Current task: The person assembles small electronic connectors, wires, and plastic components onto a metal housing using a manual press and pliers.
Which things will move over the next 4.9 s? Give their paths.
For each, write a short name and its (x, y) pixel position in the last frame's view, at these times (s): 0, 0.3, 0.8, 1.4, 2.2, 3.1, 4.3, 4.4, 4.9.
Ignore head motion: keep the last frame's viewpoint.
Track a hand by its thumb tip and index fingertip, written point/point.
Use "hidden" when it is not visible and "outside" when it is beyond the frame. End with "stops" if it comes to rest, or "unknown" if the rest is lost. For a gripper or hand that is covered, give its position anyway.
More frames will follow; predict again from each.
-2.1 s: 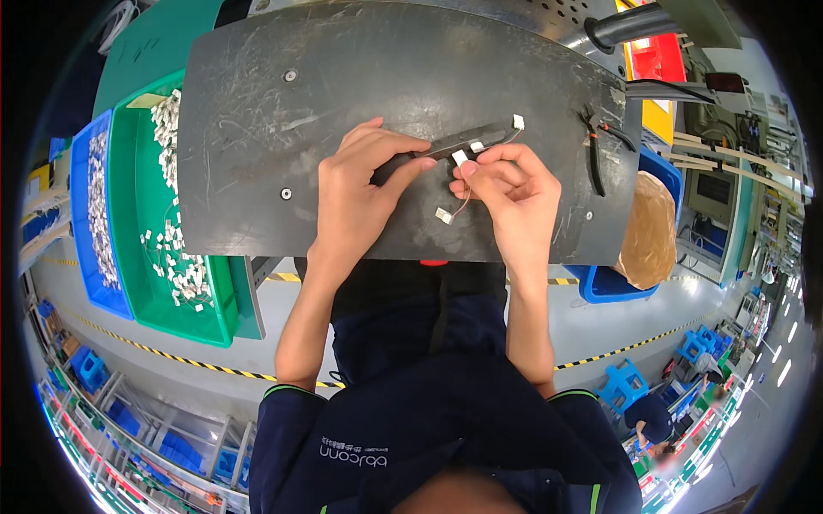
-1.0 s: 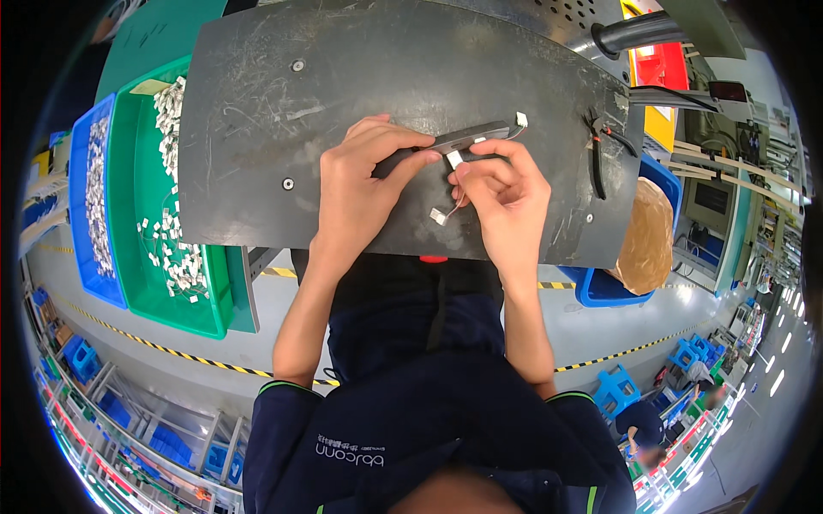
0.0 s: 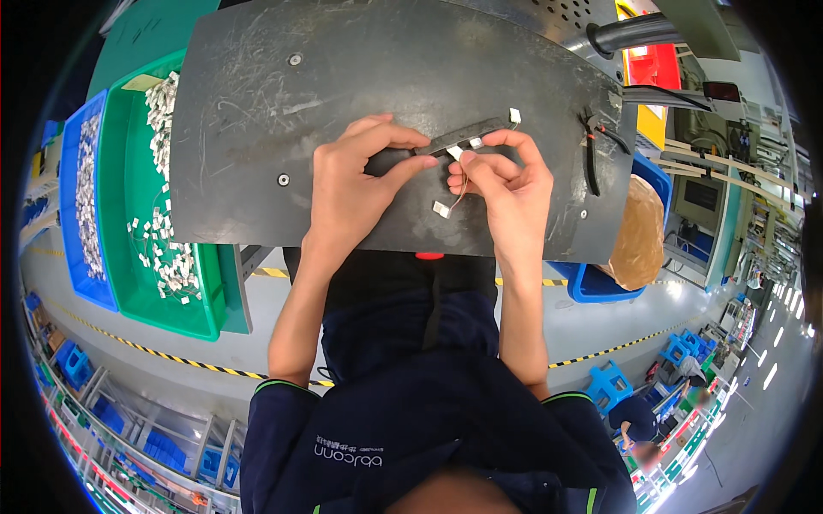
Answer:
slotted metal bar: (459, 137) (463, 136) (460, 140) (459, 133) (452, 131) (454, 134) (462, 43) stops
short wire with white connectors: (460, 190) (452, 183) (440, 181) (442, 172) (442, 165) (428, 172) (451, 48) stops
short wire with white connectors: (507, 128) (509, 128) (502, 143) (515, 122) (507, 124) (472, 138) (473, 55) stops
left hand: (429, 156)/(420, 140) (430, 156)/(422, 140) (425, 155)/(418, 137) (424, 144)/(415, 131) (420, 138)/(412, 132) (444, 141)/(440, 124) (438, 58)/(431, 51) (437, 58)/(432, 51) (429, 54)/(425, 48)
right hand: (467, 154)/(482, 139) (464, 149)/(479, 137) (521, 142)/(518, 130) (507, 156)/(505, 145) (476, 138)/(478, 127) (466, 141)/(463, 123) (472, 70)/(478, 59) (472, 69)/(479, 57) (480, 68)/(484, 59)

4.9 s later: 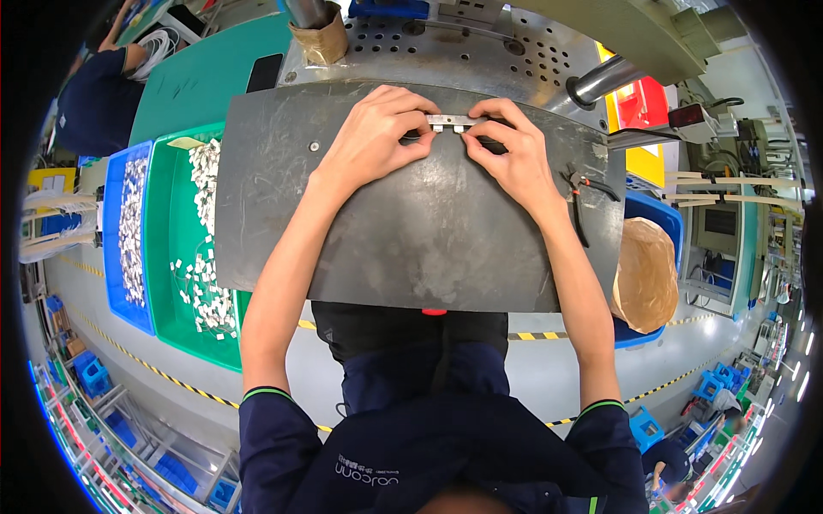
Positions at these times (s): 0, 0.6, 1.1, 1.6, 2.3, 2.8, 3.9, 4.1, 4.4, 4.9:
short wire with white connectors: (435, 130) (418, 135) (418, 135) (437, 131) (411, 140) stops
short wire with white connectors: (460, 130) (479, 139) (479, 139) (460, 130) (457, 134) (454, 134) (481, 139) stops
steel mold top block: hidden hidden hidden hidden hidden hidden outside (477, 155) (452, 211) (552, 137)
grooved steel mold base: hidden hidden hidden hidden hidden hidden (489, 8) (472, 169) (446, 223) (449, 184)
metal bar with two connector wires: hidden hidden hidden hidden hidden hidden hidden (435, 146) (443, 158) (457, 176)
left hand: (424, 134)/(420, 129) (402, 127)/(394, 119) (419, 123)/(412, 117) (433, 137)/(430, 128) outside outside (441, 245)/(415, 248) (409, 236)/(403, 197) (411, 239)/(423, 195) (420, 211)/(421, 168)
right hand: (469, 142)/(472, 132) (506, 123)/(511, 109) (529, 129)/(512, 107) (466, 138)/(473, 129) (463, 144)/(469, 135) (459, 144)/(466, 140) (472, 13)/outside (461, 183)/(481, 122) (443, 238)/(451, 184) (532, 151)/(562, 125)

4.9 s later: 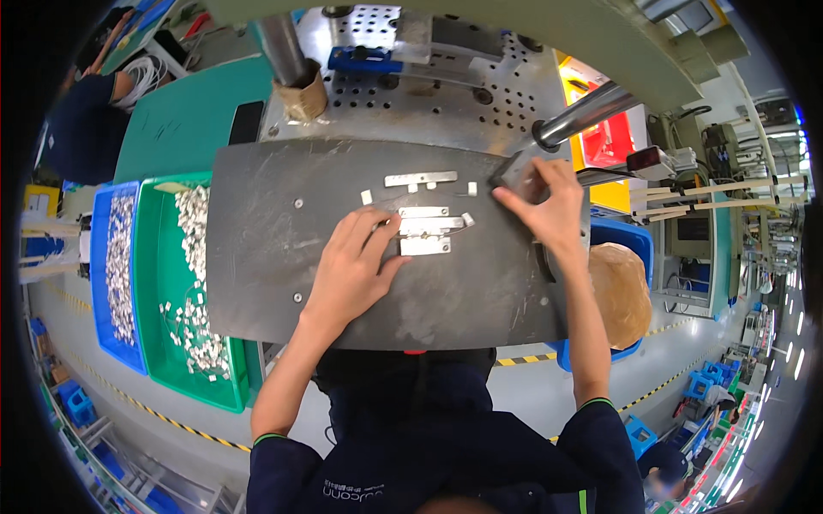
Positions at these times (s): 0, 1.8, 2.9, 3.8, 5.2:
slotted metal bar: (420, 179) (420, 179) (426, 220) stops
short wire with white connectors: (388, 197) (388, 197) (409, 232) stops
short wire with white connectors: (453, 193) (453, 193) (441, 230) (444, 227) (449, 226)
metal bar with two connector wires: (431, 224) (427, 284) stops
left hand: (398, 258)/(397, 219) (390, 277)/(394, 264) (404, 237)/(415, 218) (398, 236)/(409, 212) (399, 231)/(417, 206)
right hand: (501, 194)/(529, 166) (458, 265)/(455, 255) (449, 237)/(444, 217) (449, 231)/(441, 206) (449, 228)/(444, 195)

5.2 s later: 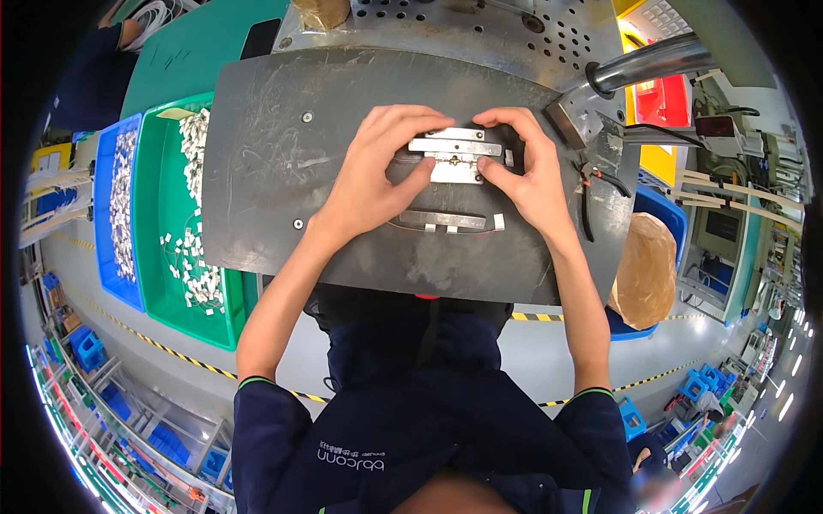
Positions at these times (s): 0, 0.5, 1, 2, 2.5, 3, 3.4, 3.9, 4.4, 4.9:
slotted metal bar: (454, 148) (455, 147) (453, 143) (461, 129) (461, 129) (461, 129) (461, 129) (461, 129) (461, 129) hidden
short wire with white connectors: (433, 158) (436, 157) hidden hidden (417, 137) (417, 137) (417, 137) (417, 137) (417, 137) hidden
steel mold top block: (575, 120) (575, 120) (575, 120) (570, 118) (567, 175) (518, 234) (428, 295) (448, 271) (459, 240) (463, 140)
grooved steel mold base: (454, 158) (454, 157) (450, 157) (460, 141) (460, 141) (460, 141) (460, 141) (460, 141) (460, 141) hidden
black and orange pliers: (592, 188) (592, 188) (592, 188) (633, 230) (586, 227) (654, 242) (642, 288) (585, 192) (595, 167) (595, 167)
left hand: (424, 158)/(447, 131) (421, 158)/(447, 136) (436, 156)/(440, 137) (541, 125)/(560, 94) (571, 214)/(552, 162) (505, 253)/(486, 205) (419, 309)/(424, 269) (432, 294)/(456, 248) (443, 265)/(442, 215) (445, 176)/(460, 107)
right hand: (481, 162)/(479, 124) (480, 161)/(478, 128) (461, 159)/(467, 149) (613, 226)/(619, 218) (565, 233)/(537, 260) (635, 248)/(616, 258) (655, 271)/(641, 279) (558, 203)/(566, 190) (477, 269)/(468, 241) (476, 182)/(467, 124)

